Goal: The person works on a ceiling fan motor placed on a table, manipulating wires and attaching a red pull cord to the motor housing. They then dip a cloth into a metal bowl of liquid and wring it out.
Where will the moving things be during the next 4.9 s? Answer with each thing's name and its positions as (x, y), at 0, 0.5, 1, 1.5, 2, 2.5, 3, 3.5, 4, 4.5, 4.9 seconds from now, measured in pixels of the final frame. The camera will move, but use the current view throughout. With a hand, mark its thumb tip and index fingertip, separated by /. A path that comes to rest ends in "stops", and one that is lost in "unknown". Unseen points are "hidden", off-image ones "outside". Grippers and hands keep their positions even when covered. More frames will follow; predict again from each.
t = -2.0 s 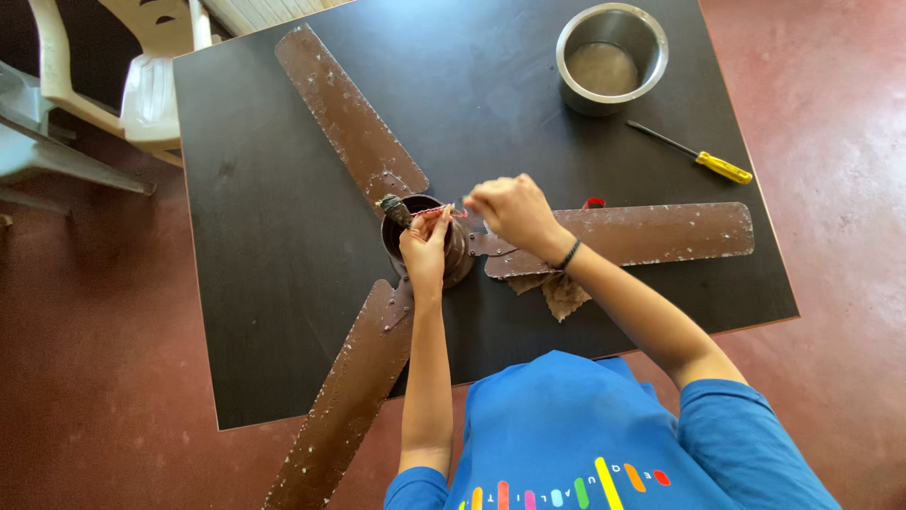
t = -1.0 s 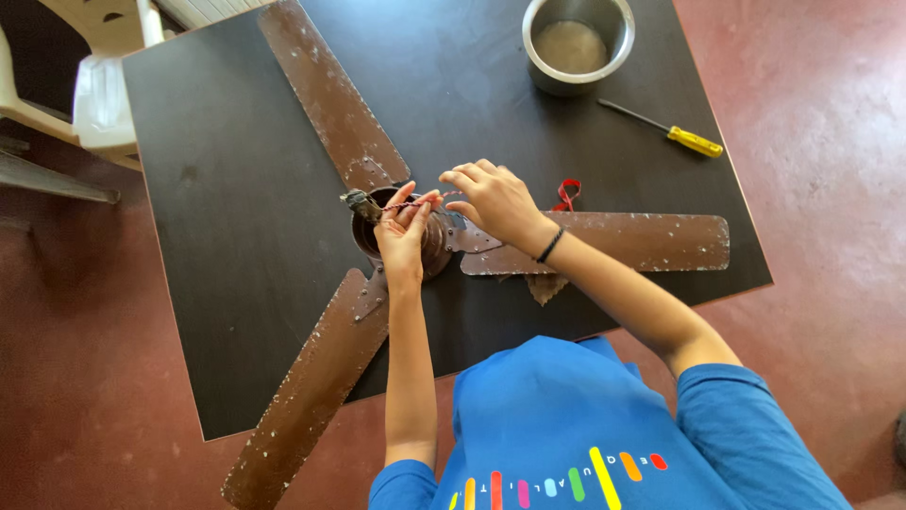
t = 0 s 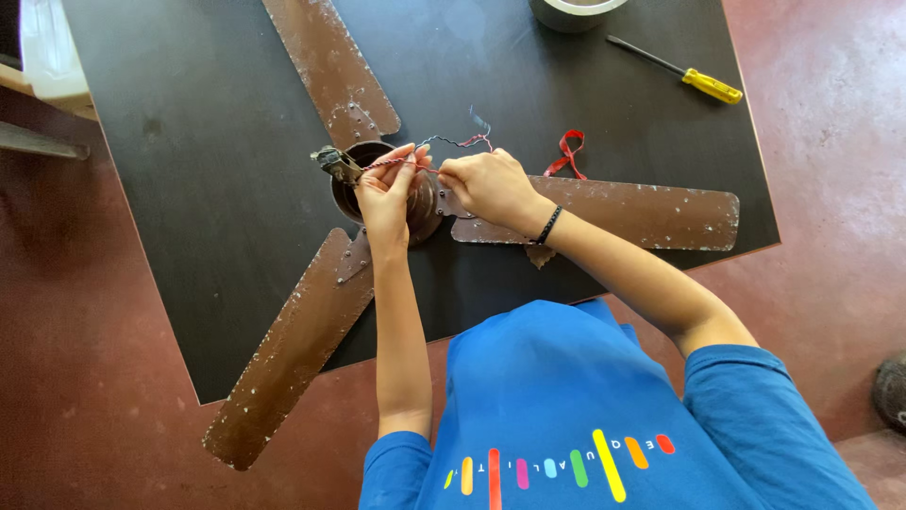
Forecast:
left hand: (409, 155)/(410, 144) (414, 162)/(416, 154) (411, 160)/(413, 160) (411, 158)/(415, 154) (414, 151)/(416, 139) (419, 158)/(418, 163) (409, 154)/(427, 142) (410, 154)/(423, 156) (419, 161)/(434, 164) (423, 154)/(429, 153) (429, 160)/(423, 166)
right hand: (442, 181)/(450, 182) (451, 153)/(445, 127) (444, 127)/(445, 125) (457, 203)/(456, 199) (463, 158)/(456, 143) (439, 136)/(444, 135) (451, 182)/(456, 180) (442, 157)/(441, 132) (432, 111)/(435, 110) (440, 99)/(432, 94) (438, 103)/(442, 98)

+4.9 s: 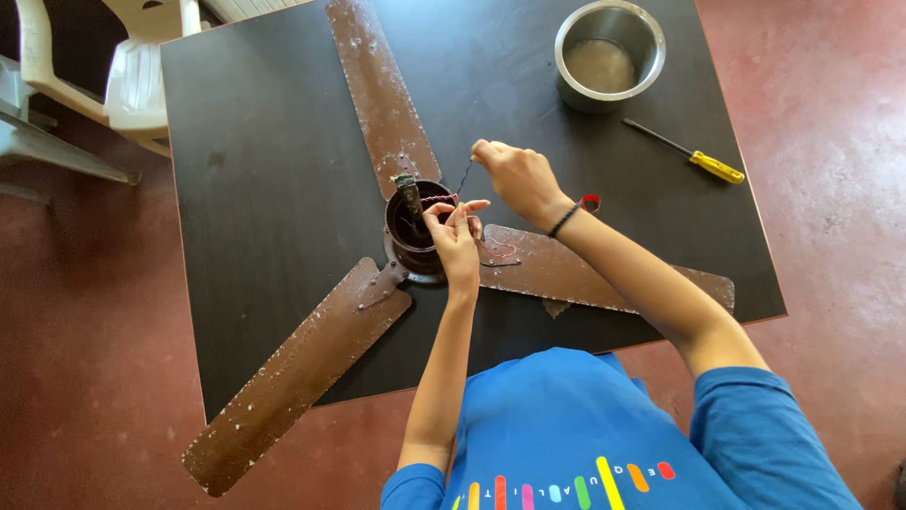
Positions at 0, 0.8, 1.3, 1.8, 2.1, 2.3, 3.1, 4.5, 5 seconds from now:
left hand: (461, 206)/(456, 211) (446, 205)/(468, 197) (459, 214)/(478, 223) (470, 218)/(486, 201) (448, 202)/(466, 178) (454, 202)/(471, 176) (465, 222)/(459, 210) (465, 213)/(488, 208) (475, 213)/(475, 193)
right hand: (477, 158)/(481, 154) (484, 220)/(488, 208) (473, 177)/(482, 180) (482, 175)/(487, 179) (490, 232)/(490, 232) (493, 222)/(498, 209) (478, 183)/(485, 184) (487, 186)/(486, 187) (491, 201)/(491, 198)

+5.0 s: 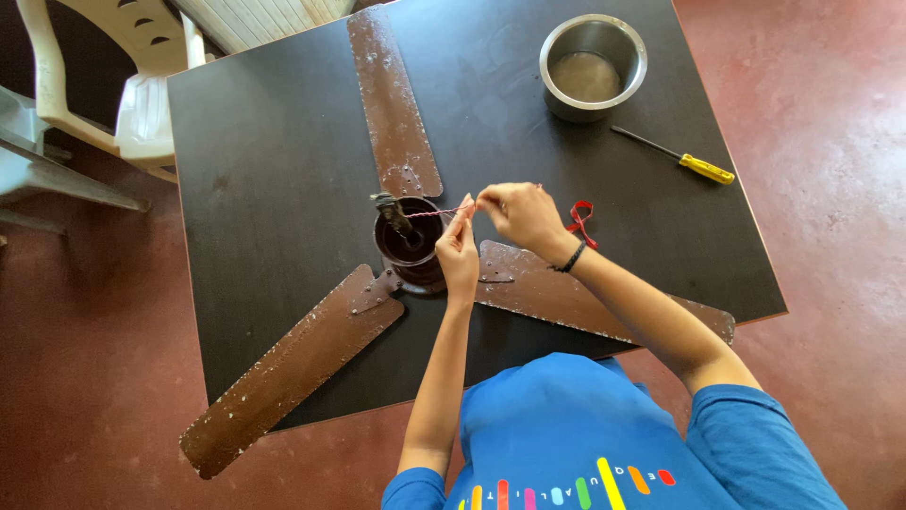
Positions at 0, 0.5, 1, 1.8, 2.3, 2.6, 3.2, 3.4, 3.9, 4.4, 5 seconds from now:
left hand: (469, 218)/(468, 199) (453, 211)/(470, 200) (462, 219)/(457, 216) (457, 214)/(478, 203) (463, 224)/(459, 220) (469, 226)/(479, 215) (456, 217)/(469, 234) (464, 219)/(474, 204) (472, 216)/(486, 211) (466, 220)/(484, 213) (479, 236)/(490, 219)
right hand: (481, 205)/(482, 202) (479, 223)/(483, 208) (485, 182)/(484, 179) (480, 226)/(479, 216) (485, 196)/(484, 193) (487, 204)/(483, 201) (477, 238)/(474, 232) (488, 214)/(487, 210) (491, 231)/(490, 228) (490, 235)/(482, 217) (492, 200)/(490, 200)

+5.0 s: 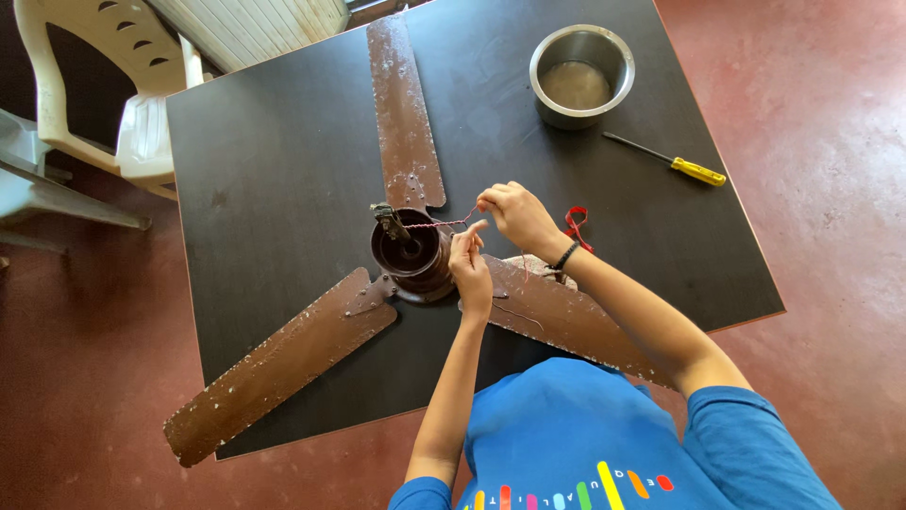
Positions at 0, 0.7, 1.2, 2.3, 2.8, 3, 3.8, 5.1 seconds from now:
left hand: (473, 241)/(483, 224) (462, 227)/(476, 213) (470, 234)/(467, 236) (463, 227)/(475, 237) (468, 226)/(479, 224) (465, 226)/(477, 221) (462, 236)/(459, 230) (476, 238)/(490, 236)
right hand: (484, 205)/(483, 205) (484, 234)/(486, 225) (492, 205)/(495, 207) (490, 230)/(492, 213) (510, 216)/(503, 225) (502, 245)/(498, 257) (482, 223)/(482, 221) (494, 228)/(490, 225)

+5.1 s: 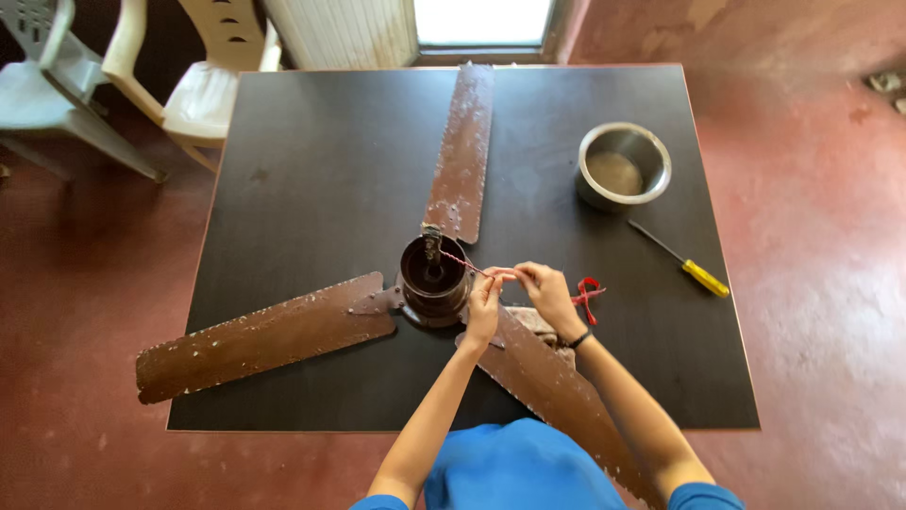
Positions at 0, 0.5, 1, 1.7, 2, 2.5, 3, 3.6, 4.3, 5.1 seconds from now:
twisted red and black wires: (478, 271) (488, 269) (485, 269) (488, 269) (485, 271) (483, 276) (501, 274) (493, 268) (494, 274) (491, 276)
left hand: (500, 279)/(513, 281) (503, 284)/(510, 279) (502, 272)/(514, 266) (501, 273)/(514, 273) (495, 267)/(508, 262) (499, 275)/(514, 272) (501, 288)/(506, 295) (507, 271)/(518, 260) (509, 286)/(513, 293) (507, 278)/(524, 271)
right hand: (518, 274)/(515, 270) (524, 270)/(523, 267) (518, 293)/(520, 289) (535, 277)/(534, 274) (514, 312)/(514, 310) (526, 276)/(519, 264) (565, 252)/(559, 244) (528, 305)/(530, 302) (541, 269)/(539, 270) (525, 290)/(526, 283)

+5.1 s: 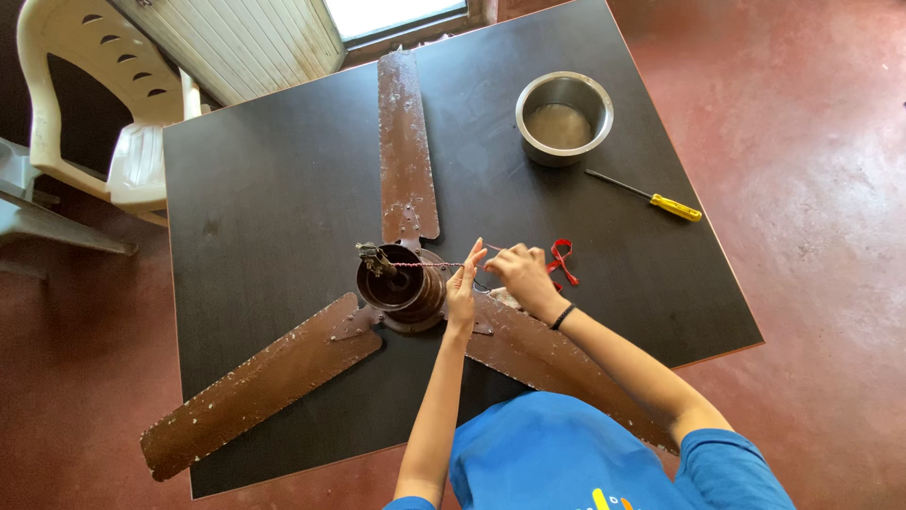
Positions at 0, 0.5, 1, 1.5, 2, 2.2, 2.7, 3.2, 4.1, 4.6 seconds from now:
left hand: (469, 263)/(485, 251) (469, 271)/(472, 278) (473, 264)/(472, 249) (471, 267)/(490, 267) (472, 280)/(479, 281) (475, 274)/(476, 253) (478, 271)/(489, 258) (474, 278)/(478, 282) (479, 276)/(494, 263) (474, 282)/(479, 278)
right hand: (489, 270)/(489, 262) (498, 251)/(497, 248) (490, 289)/(490, 287) (489, 277)/(487, 272) (497, 255)/(498, 250) (495, 277)/(497, 274) (492, 281)/(488, 274) (500, 259)/(497, 257) (494, 278)/(494, 273) (499, 259)/(500, 255)

